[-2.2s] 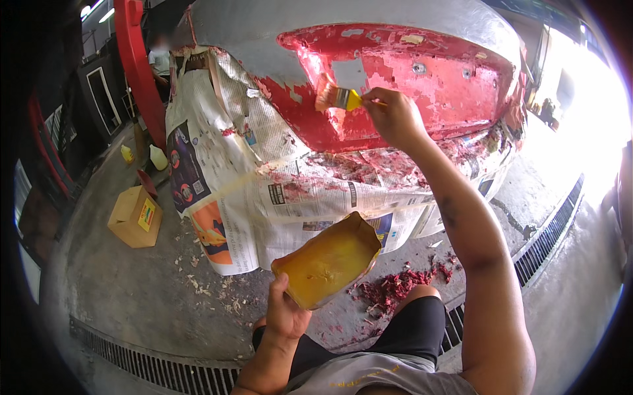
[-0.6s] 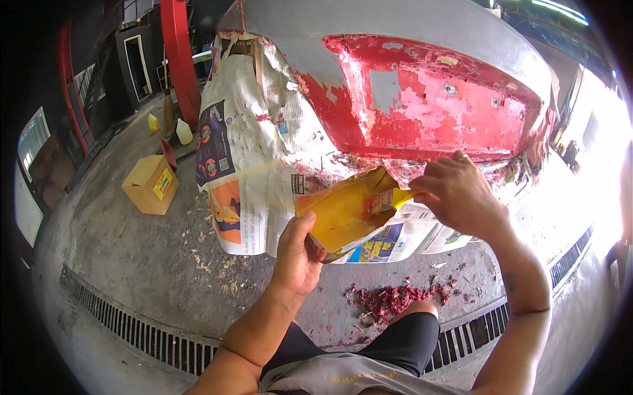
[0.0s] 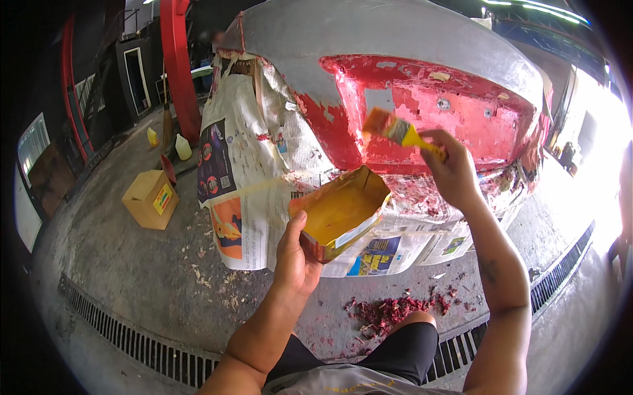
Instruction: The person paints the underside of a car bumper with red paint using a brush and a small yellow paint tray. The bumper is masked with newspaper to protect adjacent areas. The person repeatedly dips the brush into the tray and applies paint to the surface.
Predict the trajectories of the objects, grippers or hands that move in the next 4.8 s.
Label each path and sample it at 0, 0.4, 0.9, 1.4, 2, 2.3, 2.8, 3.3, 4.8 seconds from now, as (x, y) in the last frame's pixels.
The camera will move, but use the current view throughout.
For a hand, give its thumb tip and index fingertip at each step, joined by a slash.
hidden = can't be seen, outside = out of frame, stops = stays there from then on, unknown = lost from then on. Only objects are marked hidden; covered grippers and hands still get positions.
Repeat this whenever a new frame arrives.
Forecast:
yellow-handled paintbrush: (405, 134) (368, 65) (387, 76) (437, 94) (392, 81) (348, 73) (368, 75) (348, 63) (372, 81)
yellow paint tray: (340, 213) (334, 224) (335, 228) (332, 231) (329, 237) (332, 239) (329, 241) (335, 244) (344, 252)
left hand: (300, 212)/(315, 202) (290, 229)/(306, 218) (291, 231)/(306, 221) (288, 234)/(304, 220) (284, 242)/(297, 226) (288, 241)/(302, 228) (286, 244)/(302, 230) (295, 248)/(311, 233) (302, 256)/(317, 242)
right hand: (425, 152)/(422, 138) (399, 78)/(388, 68) (407, 93)/(398, 80) (446, 115)/(449, 104) (403, 99)/(396, 90) (366, 86)/(362, 76) (391, 86)/(378, 78) (376, 69)/(362, 69) (391, 94)/(380, 86)

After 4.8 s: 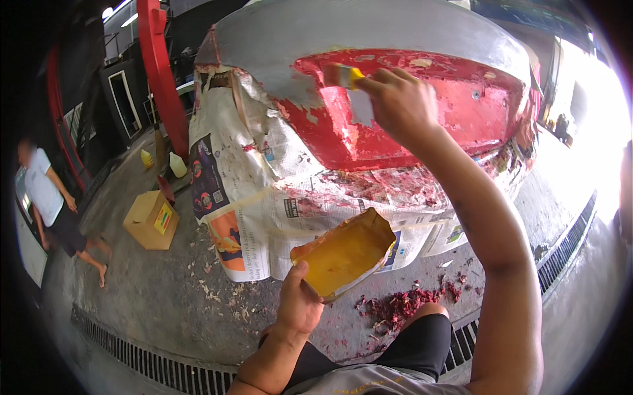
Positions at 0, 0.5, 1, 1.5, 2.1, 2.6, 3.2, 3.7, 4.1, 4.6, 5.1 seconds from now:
yellow-handled paintbrush: (351, 77) (408, 82) (388, 103) (366, 88) (363, 134) (390, 156) (424, 159) (470, 148) (482, 163) (506, 175) (521, 173)
yellow paint tray: (343, 254) (345, 252) (347, 244) (349, 247) (346, 252) (345, 252) (346, 247) (351, 245) (374, 237) (392, 214) (401, 223)
left hand: (301, 263)/(315, 246) (300, 260)/(314, 244) (300, 252)/(314, 236) (303, 255)/(315, 239) (300, 260)/(316, 244) (298, 258)/(316, 243) (296, 254)/(315, 240) (303, 253)/(322, 239) (328, 240)/(340, 231) (343, 205)/(359, 210) (348, 210)/(361, 210)
right hand: (373, 87)/(360, 81) (427, 101)/(417, 91) (412, 112)/(406, 103) (381, 95)/(377, 92) (382, 137)/(374, 134) (406, 162)/(399, 155) (431, 170)/(429, 162) (475, 158)/(476, 153) (489, 177)/(490, 177) (539, 196)/(533, 179) (570, 202)/(559, 180)

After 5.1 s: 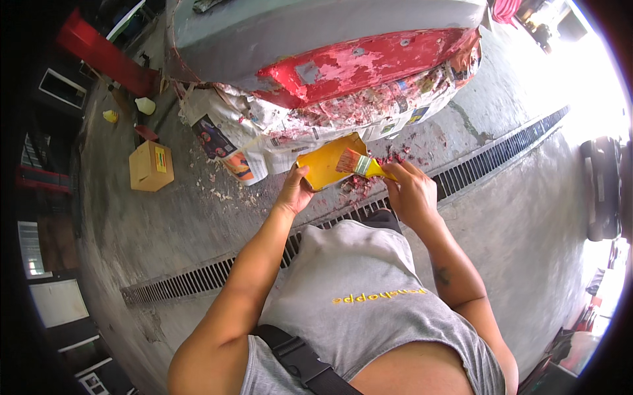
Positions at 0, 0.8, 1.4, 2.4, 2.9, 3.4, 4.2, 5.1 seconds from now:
yellow-handled paintbrush: (367, 166) (398, 121) (391, 102) (392, 101) (394, 103) (378, 100) (387, 100) (421, 85)
yellow paint tray: (329, 163) (375, 128) (349, 124) (327, 130) (323, 131) (320, 129) (318, 131) (363, 102)
left hand: (307, 167)/(313, 154) (361, 138)/(355, 128) (330, 133)/(330, 125) (309, 142)/(308, 135) (306, 143)/(303, 137) (302, 142)/(299, 134) (300, 145)/(300, 136) (352, 114)/(348, 108)
right hand: (389, 180)/(388, 169) (413, 125)/(408, 116) (398, 117)/(399, 112) (393, 109)/(395, 106) (396, 108)/(398, 105) (383, 108)/(383, 104) (386, 108)/(389, 107) (423, 93)/(425, 91)

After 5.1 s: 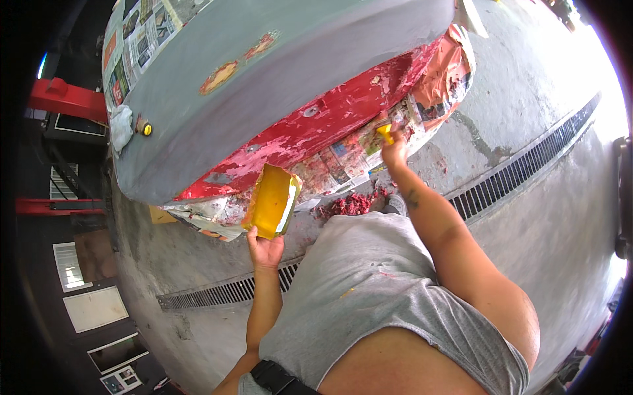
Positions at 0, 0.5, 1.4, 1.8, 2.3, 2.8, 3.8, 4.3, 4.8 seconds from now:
yellow-handled paintbrush: (383, 129) (383, 129) (375, 134) (355, 144) (304, 196) (320, 197) (408, 116) (407, 117) (436, 70)
yellow paint tray: (274, 200) (273, 198) (272, 203) (274, 206) (296, 203) (295, 198) (314, 177) (332, 170) (340, 163)
left hand: (253, 227)/(260, 209) (252, 224)/(258, 205) (253, 228)/(258, 210) (256, 226)/(260, 210) (279, 217)/(278, 204) (277, 213)/(280, 198) (293, 203)/(298, 187) (312, 194)/(314, 178) (319, 187)/(321, 172)
right hand: (384, 140)/(389, 135) (384, 136)/(388, 130) (377, 145)/(378, 136) (367, 158)/(369, 147) (316, 194)/(314, 189) (334, 209)/(337, 200) (411, 124)/(416, 122) (412, 126)/(416, 123) (441, 86)/(445, 86)

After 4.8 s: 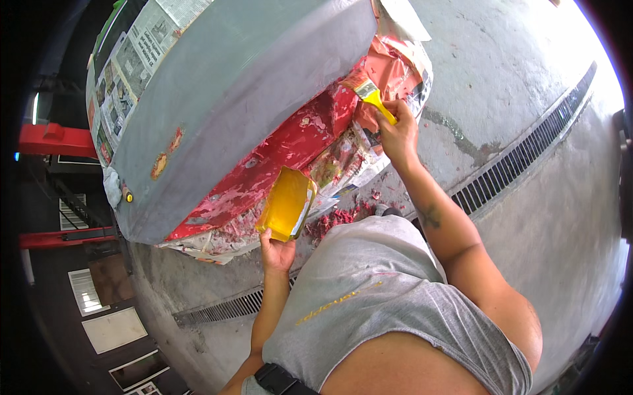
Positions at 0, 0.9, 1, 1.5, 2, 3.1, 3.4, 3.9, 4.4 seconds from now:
yellow-handled paintbrush: (370, 95) (388, 75) (379, 78) (369, 106) (343, 158) (365, 108) (363, 96) (358, 114) (350, 109)
yellow paint tray: (287, 203) (292, 193) (294, 191) (297, 186) (321, 177) (303, 174) (297, 181) stops
left hand: (268, 229)/(273, 212) (271, 218)/(276, 201) (272, 216)/(277, 198) (275, 210)/(278, 192) (299, 197)/(303, 176) (280, 197)/(286, 179) (274, 205)/(280, 188) stops
right hand: (377, 112)/(383, 110) (393, 92)/(398, 86) (387, 98)/(392, 92) (381, 118)/(387, 111) (358, 153)/(354, 148) (374, 120)/(382, 115) (375, 116)/(381, 108) (365, 125)/(373, 119) (365, 125)/(372, 118)

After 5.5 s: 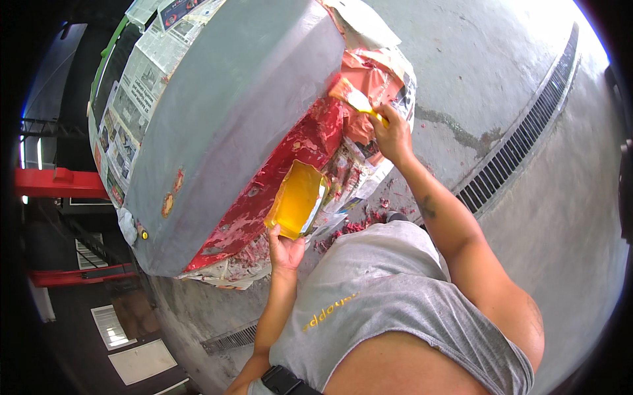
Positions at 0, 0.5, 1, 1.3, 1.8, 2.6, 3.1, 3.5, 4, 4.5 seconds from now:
yellow-handled paintbrush: (362, 104) (357, 145) (365, 113) (347, 154) (345, 156) (348, 142) (348, 126) (336, 166) (344, 126) (338, 163)
yellow paint tray: (298, 199) (296, 200) (293, 203) (285, 210) (279, 220) (283, 219) (277, 231) (272, 240) (271, 241) (279, 231)
left hand: (277, 226)/(281, 208) (274, 225)/(279, 207) (273, 228)/(278, 210) (263, 234)/(268, 215) (259, 243)/(264, 226) (264, 245)/(267, 226) (260, 257)/(264, 238) (255, 265)/(259, 247) (256, 267)/(260, 249) (264, 254)/(268, 236)
right hand: (369, 121)/(374, 115) (369, 149)/(369, 142) (372, 128)/(376, 123) (353, 163)/(356, 163) (349, 160)/(350, 164) (353, 147)/(354, 151) (350, 139)/(357, 133) (338, 170)/(338, 172) (353, 139)/(349, 140) (349, 171)/(349, 166)

